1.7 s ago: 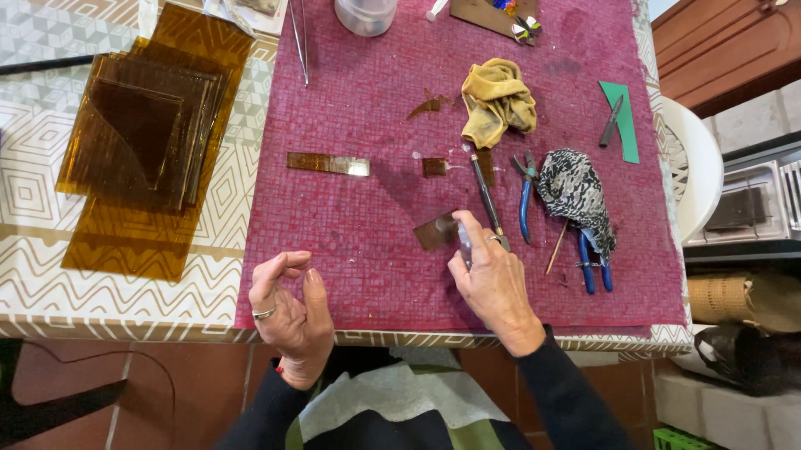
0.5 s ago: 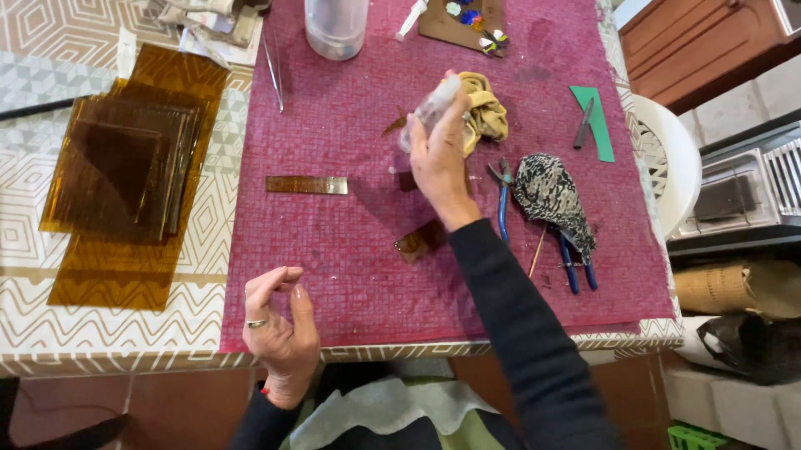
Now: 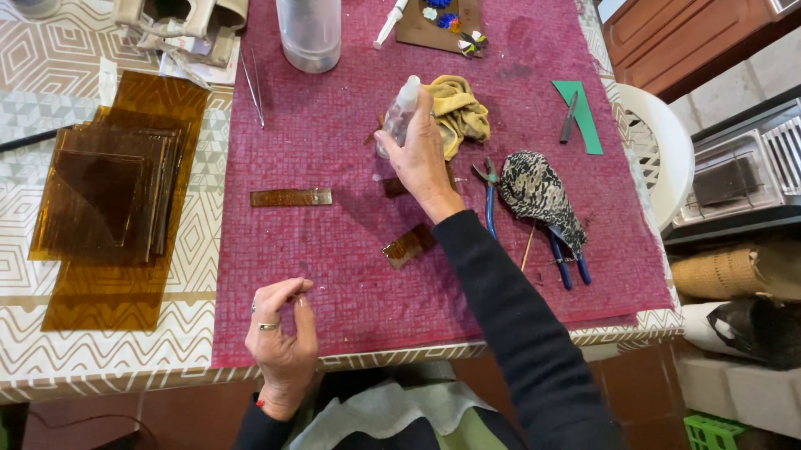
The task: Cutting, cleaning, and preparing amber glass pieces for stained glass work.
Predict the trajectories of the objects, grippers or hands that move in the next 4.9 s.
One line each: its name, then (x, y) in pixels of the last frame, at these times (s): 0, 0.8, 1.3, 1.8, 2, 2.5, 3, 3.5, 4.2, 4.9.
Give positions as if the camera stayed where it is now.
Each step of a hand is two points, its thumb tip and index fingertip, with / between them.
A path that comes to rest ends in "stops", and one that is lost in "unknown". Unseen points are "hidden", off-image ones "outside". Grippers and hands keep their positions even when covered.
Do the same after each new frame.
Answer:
black and white patterned cloth: (538, 194) (538, 194) (515, 182) (473, 248) (448, 286) (405, 254) (393, 246) stops
left hand: (300, 294)/(296, 280) (369, 321)/(370, 296) (404, 336)/(382, 293) (410, 346)/(387, 296) (410, 350)/(391, 298) (419, 368)/(396, 293) (417, 363)/(395, 292) (415, 360)/(390, 295) (417, 349)/(388, 302) (417, 348)/(388, 302)
right hand: (377, 133)/(414, 86) (482, 130)/(511, 96) (544, 181)/(538, 170) unknown

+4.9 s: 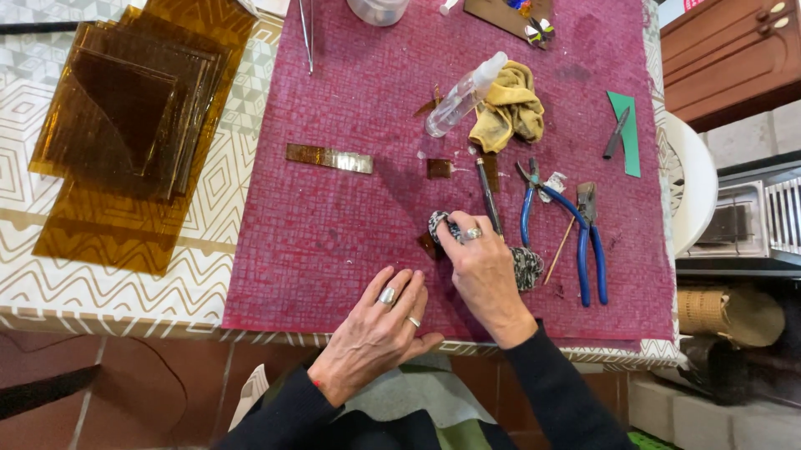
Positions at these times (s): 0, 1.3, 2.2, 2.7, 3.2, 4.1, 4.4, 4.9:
right hand: (450, 252)/(436, 225) (453, 248)/(445, 224) (451, 229)/(460, 215) (441, 227)/(440, 217) (431, 227)/(432, 222) (442, 259)/(433, 244) stops

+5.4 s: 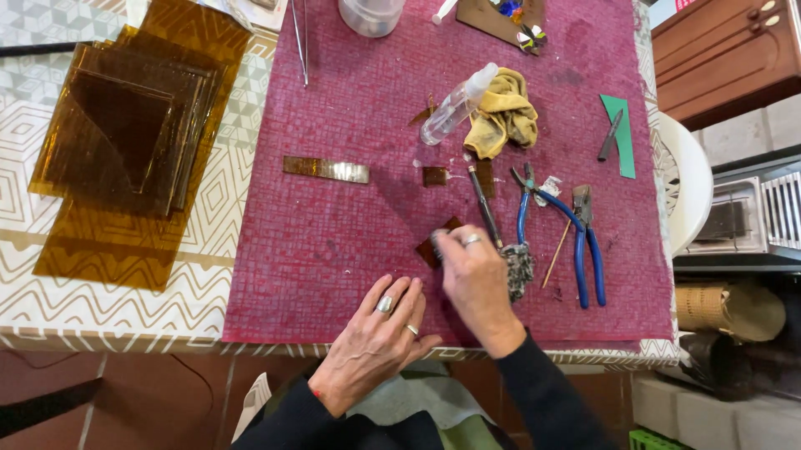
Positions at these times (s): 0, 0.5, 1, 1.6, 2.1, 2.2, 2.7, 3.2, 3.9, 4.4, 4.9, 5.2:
small clear spray bottle: (457, 105) (457, 105) (457, 105) (457, 105) (457, 105) (457, 105) (493, 207) (460, 248) (456, 259) (480, 156) (440, 104) (448, 109)
black and white patterned cloth: (493, 260) (499, 254) (517, 245) (516, 244) (550, 268) stops
medium rectangular amber glass piece: (433, 245) (433, 245) (462, 242) (456, 255) (441, 251) (436, 249) (427, 246) stops
left hand: (436, 339)/(415, 292) (434, 340)/(416, 291) (438, 269)/(418, 247) (404, 299)/(415, 277) (418, 274)/(416, 247) (418, 270)/(411, 247) (333, 259)/(327, 242) (316, 264)/(316, 247) (306, 268)/(311, 253) (305, 267)/(314, 254) (345, 278)/(353, 260) (412, 312)/(407, 284)
right hand: (445, 245)/(441, 234) (450, 235)/(447, 225) (520, 223)/(522, 212) (515, 231)/(520, 220) (463, 157)/(523, 103) (445, 131)/(525, 71) (481, 212)/(513, 145) (447, 256)/(450, 213) (444, 274)/(442, 226) (455, 169)/(506, 101) (425, 117)/(459, 66) (489, 192)/(511, 150)

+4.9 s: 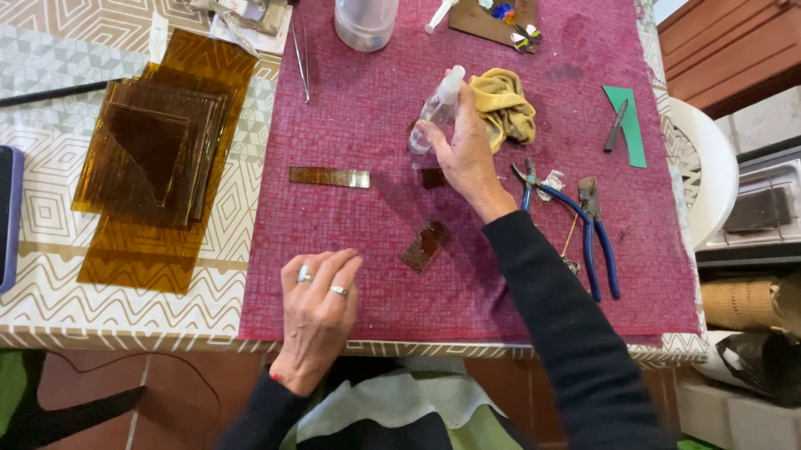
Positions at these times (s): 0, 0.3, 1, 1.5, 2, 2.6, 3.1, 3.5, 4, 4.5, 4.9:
black and white patterned cloth: (567, 265) (567, 265) (442, 235) (424, 226) (418, 234) (419, 234) (429, 244) (419, 237) (427, 248) (431, 230) (435, 233)
left hand: (350, 277)/(356, 259) (416, 310)/(411, 283) (425, 315)/(409, 280) (421, 314)/(406, 282) (404, 305)/(399, 298) stops
right hand: (424, 124)/(452, 74) (487, 191)/(504, 149) (442, 250)/(430, 233) (442, 259)/(430, 243) (437, 267)/(423, 256) (439, 263)/(423, 250) (439, 271)/(421, 254) (432, 264)/(415, 252) (428, 270)/(411, 258) (440, 251)/(423, 240) (437, 262)/(420, 249)

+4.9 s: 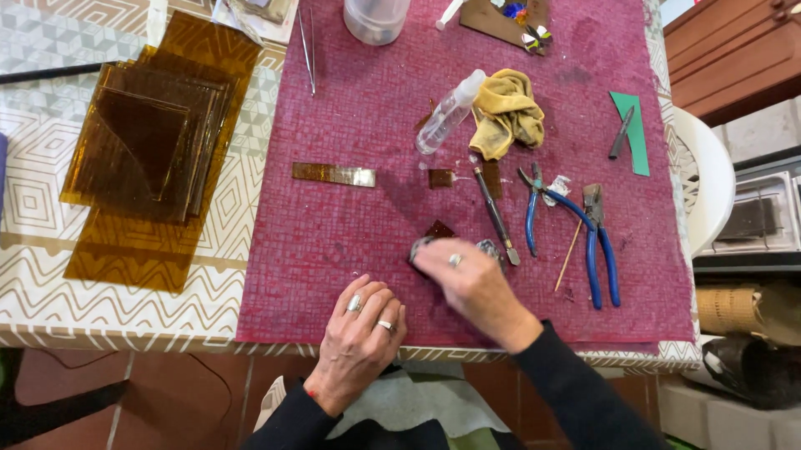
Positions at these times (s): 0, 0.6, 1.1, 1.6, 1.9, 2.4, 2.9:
black and white patterned cloth: (459, 252) (461, 252) (465, 259) (472, 252) (474, 262) (463, 258) (460, 257)
right hand: (440, 266)/(423, 252) (442, 270)/(421, 259) (441, 274)/(420, 258) (444, 274)/(420, 253) (452, 292)/(426, 271) (439, 289)/(415, 268) (437, 289)/(412, 265)

